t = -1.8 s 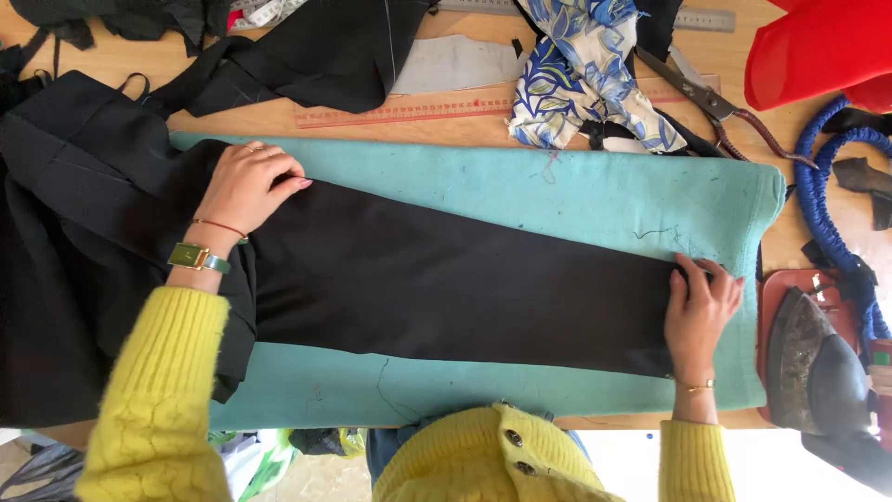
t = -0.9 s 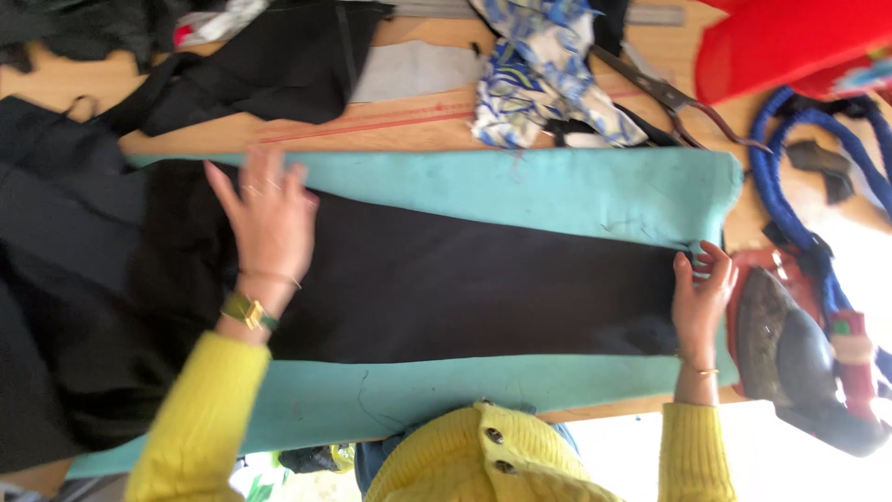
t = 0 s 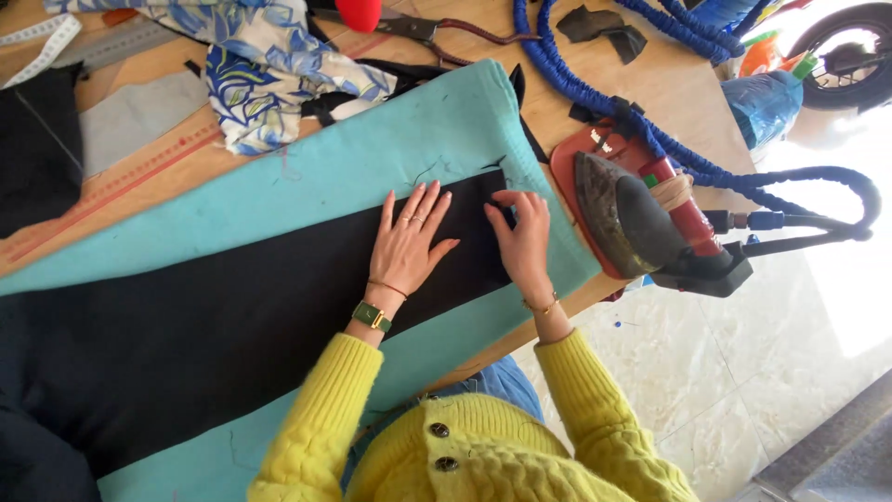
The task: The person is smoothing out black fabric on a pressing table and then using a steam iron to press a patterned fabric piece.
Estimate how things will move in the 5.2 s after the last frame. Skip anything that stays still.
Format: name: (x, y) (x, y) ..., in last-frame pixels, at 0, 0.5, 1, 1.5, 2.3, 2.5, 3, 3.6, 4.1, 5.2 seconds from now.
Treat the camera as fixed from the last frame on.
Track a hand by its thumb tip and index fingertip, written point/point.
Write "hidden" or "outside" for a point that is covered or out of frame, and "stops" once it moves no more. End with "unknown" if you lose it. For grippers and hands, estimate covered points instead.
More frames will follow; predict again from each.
black trousers: (125, 356) (152, 338) (153, 341) (141, 350) (108, 368) (84, 370) (75, 376) (82, 372) (92, 369) (57, 412)
left hand: (460, 241)/(450, 193) (474, 235)/(465, 186) (500, 240)/(489, 185) (501, 243)/(486, 189) (342, 264)/(316, 225) (218, 287)/(195, 252) (255, 263)/(221, 226) (292, 258)/(264, 214) (399, 255)/(370, 204) (43, 359)/(16, 335)
right hand: (485, 207)/(495, 200) (490, 198)/(491, 192) (509, 186)/(496, 163) (499, 186)/(487, 175) (463, 229)/(474, 180) (456, 227)/(464, 181) (439, 230)/(460, 180) (443, 212)/(464, 163) (450, 208)/(482, 159) (451, 210)/(484, 159)

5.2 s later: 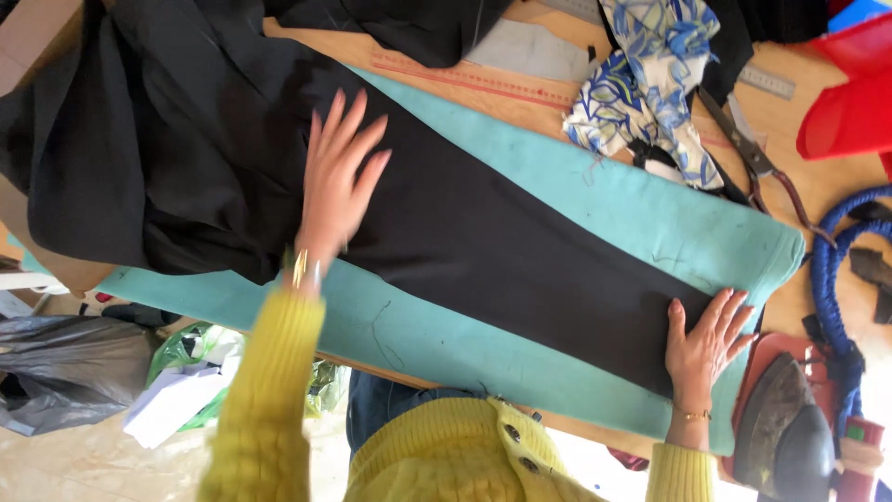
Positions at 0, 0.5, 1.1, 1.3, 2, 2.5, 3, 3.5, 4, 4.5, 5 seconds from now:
black trousers: (328, 188) (322, 180) (311, 164) (317, 164) (326, 159) (315, 159) (312, 159) (322, 154) (333, 154) (319, 159) (325, 161)
left hand: (379, 155)/(381, 126) (219, 279)/(241, 275) (180, 178)/(176, 177) (279, 62)/(274, 52) (270, 185)/(279, 199) (215, 199)/(229, 189) (226, 179)/(212, 173) (224, 108)/(169, 71) (276, 160)/(243, 169) (233, 222)/(243, 232) (287, 213)/(280, 222)
right hand: (676, 306)/(731, 293) (432, 160)/(430, 127) (392, 88)/(359, 81) (378, 93)/(350, 85) (372, 95)/(353, 77) (375, 96)/(353, 77) (373, 97)/(352, 79) (364, 102)/(360, 83) (373, 99)/(378, 92) (376, 96)/(354, 76) (377, 95)/(349, 70)

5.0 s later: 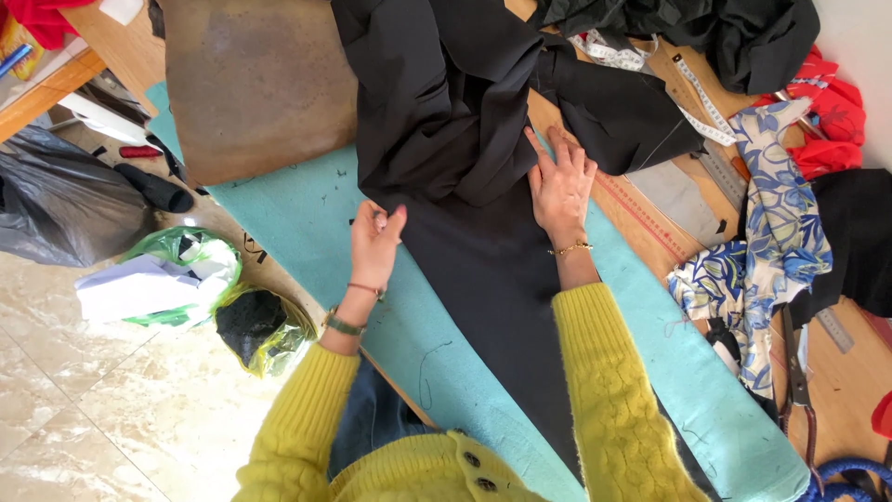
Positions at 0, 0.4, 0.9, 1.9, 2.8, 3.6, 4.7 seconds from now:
black trousers: (460, 188) (463, 186) (465, 174) (448, 175) (457, 165) (453, 182) (455, 186)
left hand: (399, 212)/(388, 216) (411, 218)/(403, 206) (477, 242)/(466, 196) (471, 246)/(460, 216) (443, 215)/(430, 195) (466, 258)/(476, 221) (400, 17)/(387, 29)
right hand: (535, 162)/(528, 129) (535, 163)/(527, 130) (532, 160)/(529, 127) (515, 136)/(503, 119) (422, 236)/(416, 205) (510, 168)/(520, 174) (458, 260)/(482, 213)

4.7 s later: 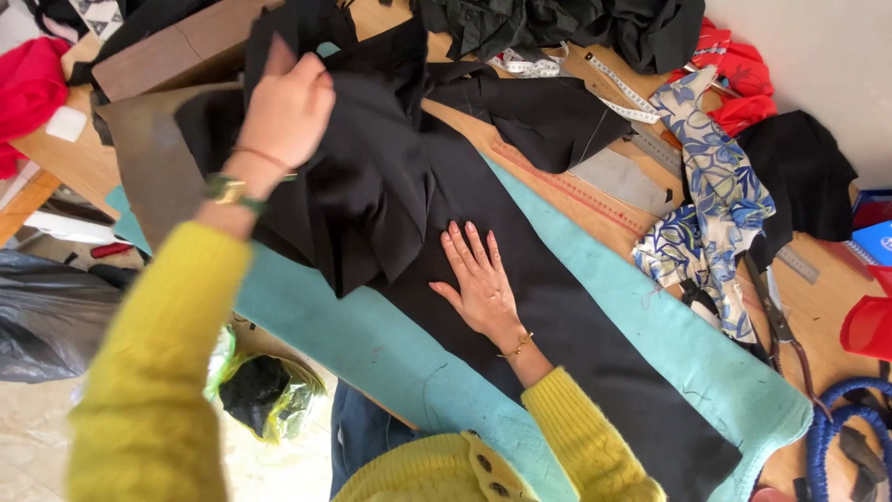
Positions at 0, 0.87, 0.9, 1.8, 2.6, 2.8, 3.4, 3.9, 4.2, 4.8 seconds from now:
black trousers: (411, 216) (415, 234) (416, 234) (419, 235) (423, 240) (424, 240) (424, 240) (424, 242) (425, 240) (408, 248)
left hand: (325, 82)/(316, 95) (374, 202)/(366, 211) (375, 202)/(367, 211) (397, 214)/(392, 220) (397, 226)/(395, 228) (391, 226)/(389, 230) (360, 262)/(359, 265) (365, 253)/(362, 257) (385, 221)/(380, 228) (387, 233)/(381, 243)
right hand: (431, 283)/(442, 235) (430, 286)/(443, 238) (429, 285)/(443, 238) (432, 287)/(446, 238) (442, 282)/(445, 256) (443, 282)/(445, 258) (444, 282)/(446, 258) (450, 279)/(451, 257) (445, 274)/(451, 242) (443, 238)/(420, 214)

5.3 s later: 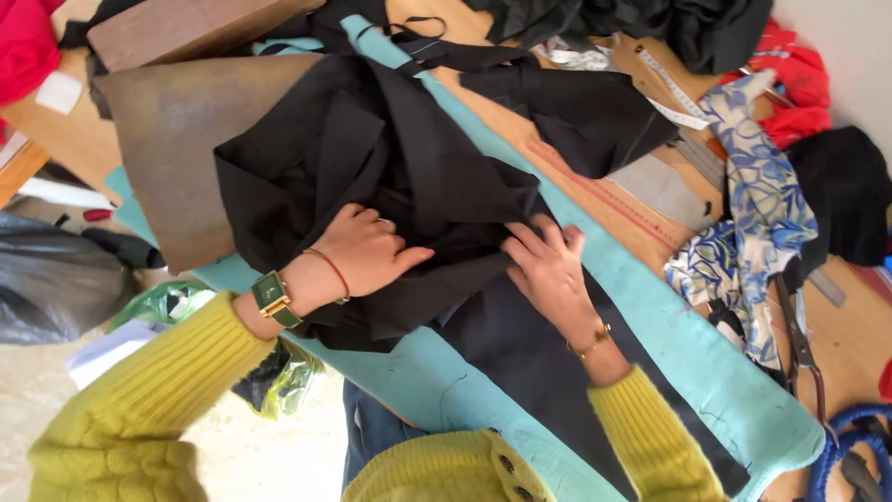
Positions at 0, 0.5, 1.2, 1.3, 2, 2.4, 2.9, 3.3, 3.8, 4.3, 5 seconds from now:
left hand: (426, 250)/(392, 260) (422, 236)/(461, 162) (430, 207)/(453, 166) (444, 211)/(448, 208) (447, 240)/(444, 230) (460, 234)/(451, 231) (434, 239)/(433, 229) (414, 225)/(404, 215) (435, 203)/(441, 197) (425, 205)/(420, 201) (417, 223)/(443, 209)
right hand: (511, 263)/(506, 252) (471, 250)/(461, 213) (496, 267)/(490, 259) (499, 268)/(490, 258) (539, 240)/(531, 220) (534, 243)/(532, 216) (531, 244)/(530, 214) (523, 245)/(526, 214) (523, 244)/(524, 218) (525, 246)/(523, 217) (513, 195)/(521, 162)

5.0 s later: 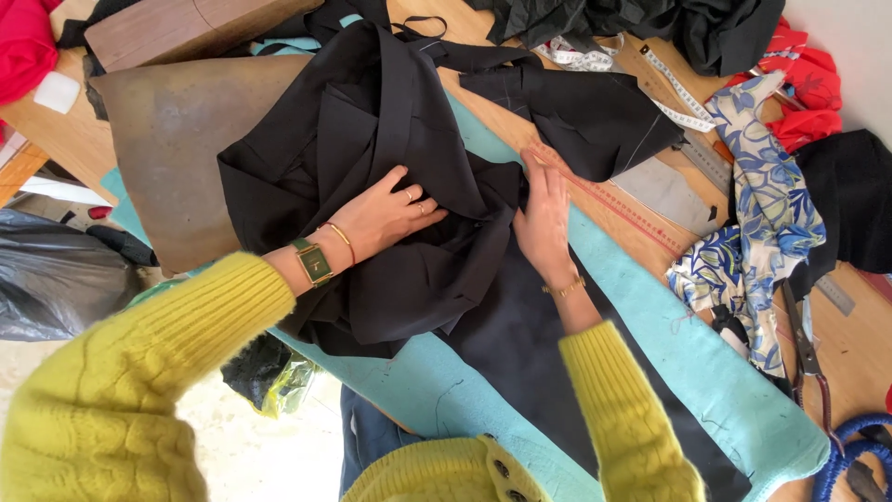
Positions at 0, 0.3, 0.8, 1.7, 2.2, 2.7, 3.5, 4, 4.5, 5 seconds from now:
black trousers: (439, 240) (436, 240) (442, 237) (441, 229) (431, 226) (432, 236) (435, 233) (440, 215) (438, 223) (433, 227)
left hand: (413, 225)/(439, 211) (428, 220)/(429, 210) (398, 243)/(408, 236) (365, 148)/(379, 84) (362, 262)/(383, 244) (384, 310)/(419, 261) (318, 273)/(339, 258) (399, 192)/(384, 179) (488, 152)/(469, 158) (460, 175)/(451, 170)
right hand: (511, 197)/(519, 164) (511, 188)/(522, 161) (461, 310)/(474, 268) (450, 283)/(463, 235) (447, 290)/(451, 234) (451, 277)/(449, 242) (444, 285)/(454, 236) stops

